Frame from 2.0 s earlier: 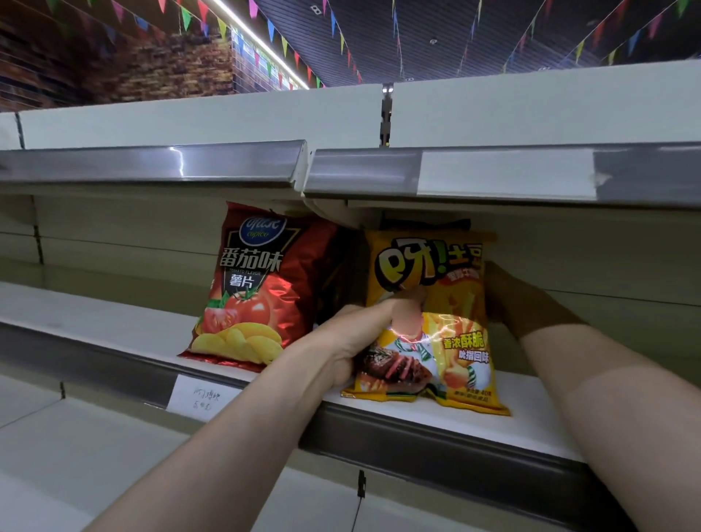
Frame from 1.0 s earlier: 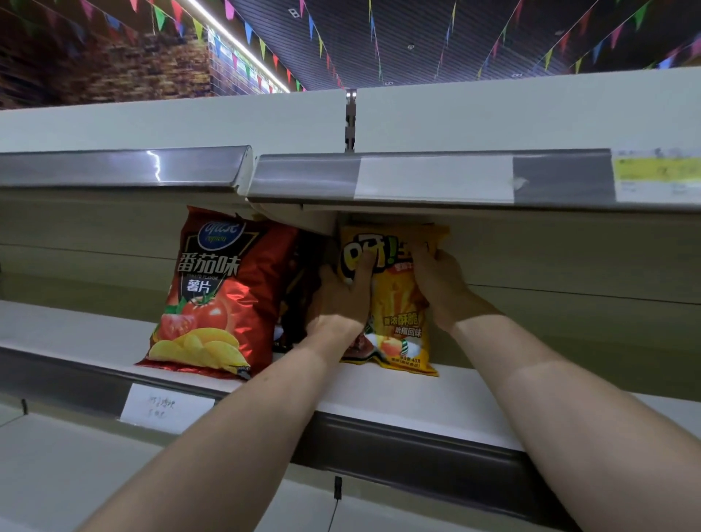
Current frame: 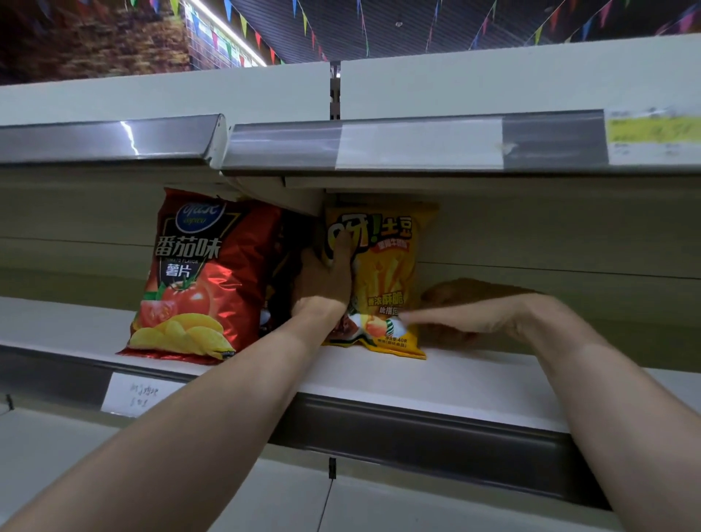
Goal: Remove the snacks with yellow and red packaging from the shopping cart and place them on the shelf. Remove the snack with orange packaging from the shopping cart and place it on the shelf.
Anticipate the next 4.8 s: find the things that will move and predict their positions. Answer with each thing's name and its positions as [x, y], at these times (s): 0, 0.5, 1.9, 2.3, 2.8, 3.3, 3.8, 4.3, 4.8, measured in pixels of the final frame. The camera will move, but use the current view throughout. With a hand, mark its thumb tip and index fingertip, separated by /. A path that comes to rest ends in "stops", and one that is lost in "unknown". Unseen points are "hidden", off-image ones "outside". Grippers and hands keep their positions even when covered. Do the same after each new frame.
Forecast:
right hand: [391, 316]/[400, 319] [375, 276]/[396, 214] unknown

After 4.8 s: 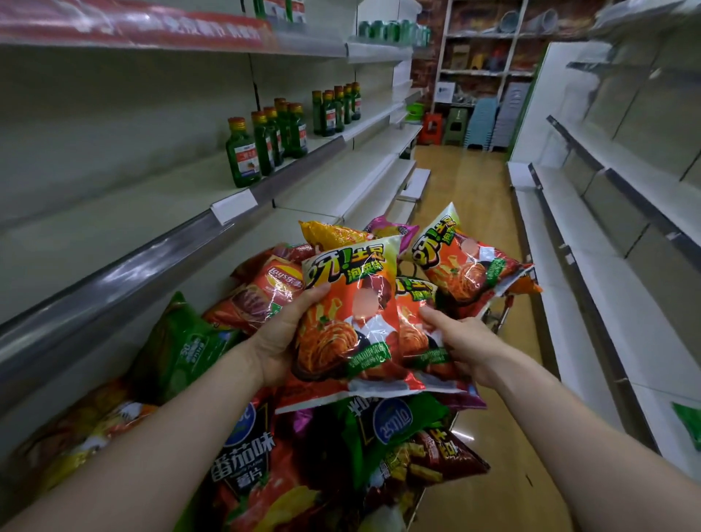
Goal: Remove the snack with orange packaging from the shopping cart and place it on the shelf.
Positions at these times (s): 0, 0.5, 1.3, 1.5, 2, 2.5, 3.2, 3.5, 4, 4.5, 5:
orange-red kimchi potato snack bag: [345, 324] [329, 295] outside hidden hidden hidden hidden hidden hidden hidden hidden
orange-red kimchi potato snack bag: [425, 335] [427, 308] hidden hidden hidden hidden hidden hidden hidden hidden hidden
left hand: [333, 287]/[357, 304] [299, 272]/[346, 276] unknown
right hand: [412, 305]/[426, 331] [395, 266]/[395, 301] unknown

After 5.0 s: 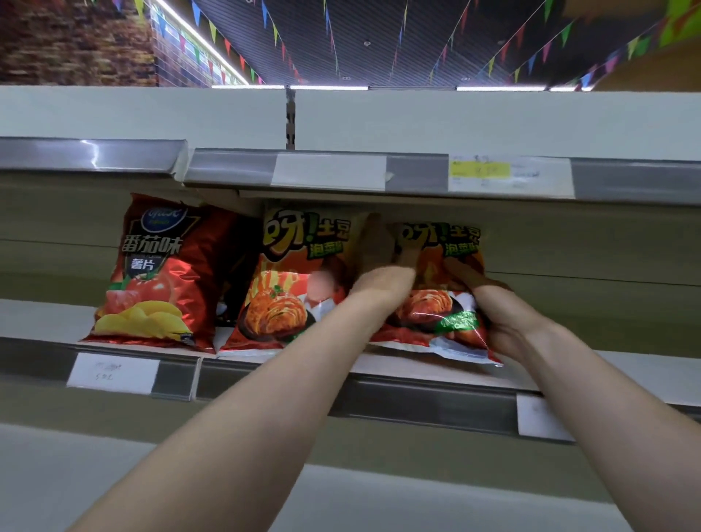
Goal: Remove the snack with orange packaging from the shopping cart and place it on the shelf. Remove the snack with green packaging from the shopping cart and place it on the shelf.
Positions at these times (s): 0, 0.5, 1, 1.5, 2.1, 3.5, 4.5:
orange-red kimchi potato snack bag: [436, 291] [415, 271] [416, 269] [413, 265] [457, 296] hidden hidden
left hand: [414, 252]/[394, 271] [403, 235]/[393, 251] [391, 238]/[376, 244] [401, 234]/[382, 224] [295, 297]/[303, 285] unknown
right hand: [435, 263]/[428, 277] [414, 265]/[413, 261] [411, 264]/[411, 269] [419, 247]/[412, 243] [350, 312]/[337, 288] unknown

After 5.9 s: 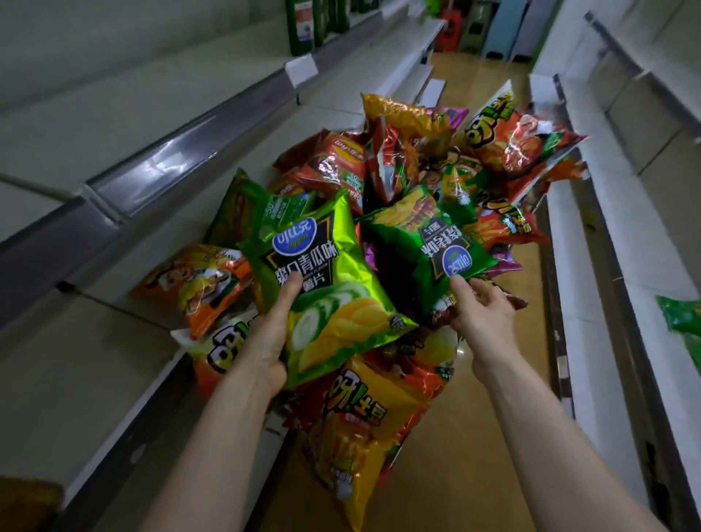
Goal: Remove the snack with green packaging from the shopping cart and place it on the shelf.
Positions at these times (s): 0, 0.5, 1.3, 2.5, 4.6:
light green cucumber chip bag: [323, 287] [349, 287] [425, 215] [444, 145] hidden
left hand: [308, 274]/[323, 296] [333, 255]/[332, 267] [417, 196]/[416, 218] [408, 143]/[423, 147] unknown
right hand: [454, 274]/[466, 278] [426, 235]/[464, 212] [431, 198]/[425, 198] [498, 129]/[531, 121] unknown

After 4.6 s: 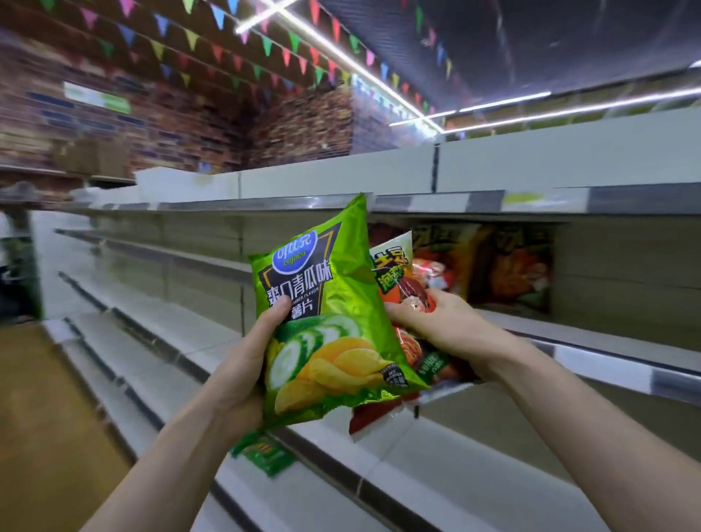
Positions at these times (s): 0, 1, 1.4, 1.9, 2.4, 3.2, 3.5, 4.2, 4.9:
orange-red kimchi potato snack bag: [407, 329] [548, 284] [541, 282] [546, 288] hidden hidden hidden hidden hidden
light green cucumber chip bag: [323, 318] [468, 290] [462, 286] [470, 282] [517, 272] [516, 278] [512, 276] [504, 277] [514, 279]
left hand: [298, 301]/[335, 326] [444, 258]/[446, 246] [433, 269]/[449, 279] [448, 260]/[464, 275] [504, 247]/[477, 257] [529, 280]/[509, 272] [505, 259]/[495, 262] [457, 272]/[447, 267] [403, 281]/[387, 256]
right hand: [374, 307]/[381, 310] [533, 256]/[544, 281] [518, 264]/[520, 275] [538, 238]/[549, 250] [539, 244]/[542, 265] [538, 265]/[546, 272] [537, 259]/[540, 242] [497, 278]/[512, 271] [432, 283]/[423, 271]

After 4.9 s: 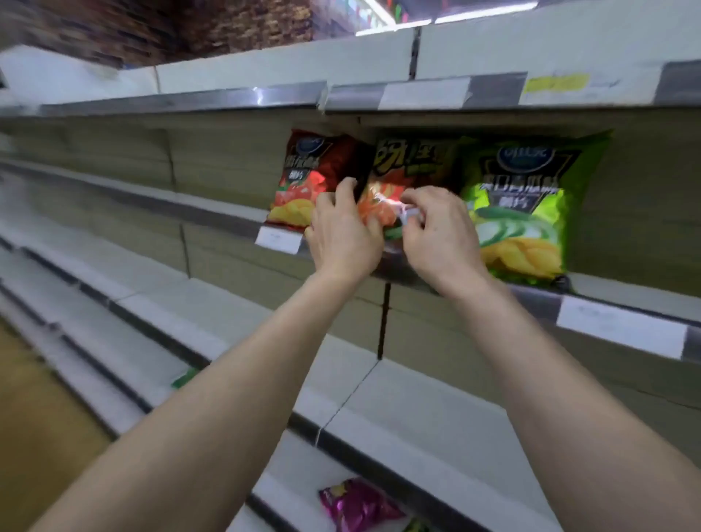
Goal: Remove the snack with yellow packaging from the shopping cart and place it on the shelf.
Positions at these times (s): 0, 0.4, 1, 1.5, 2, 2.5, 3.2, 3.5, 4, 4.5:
left hand: [372, 210]/[352, 175] [185, 402]/[144, 382] unknown
right hand: [412, 213]/[401, 196] [233, 382]/[211, 356] unknown

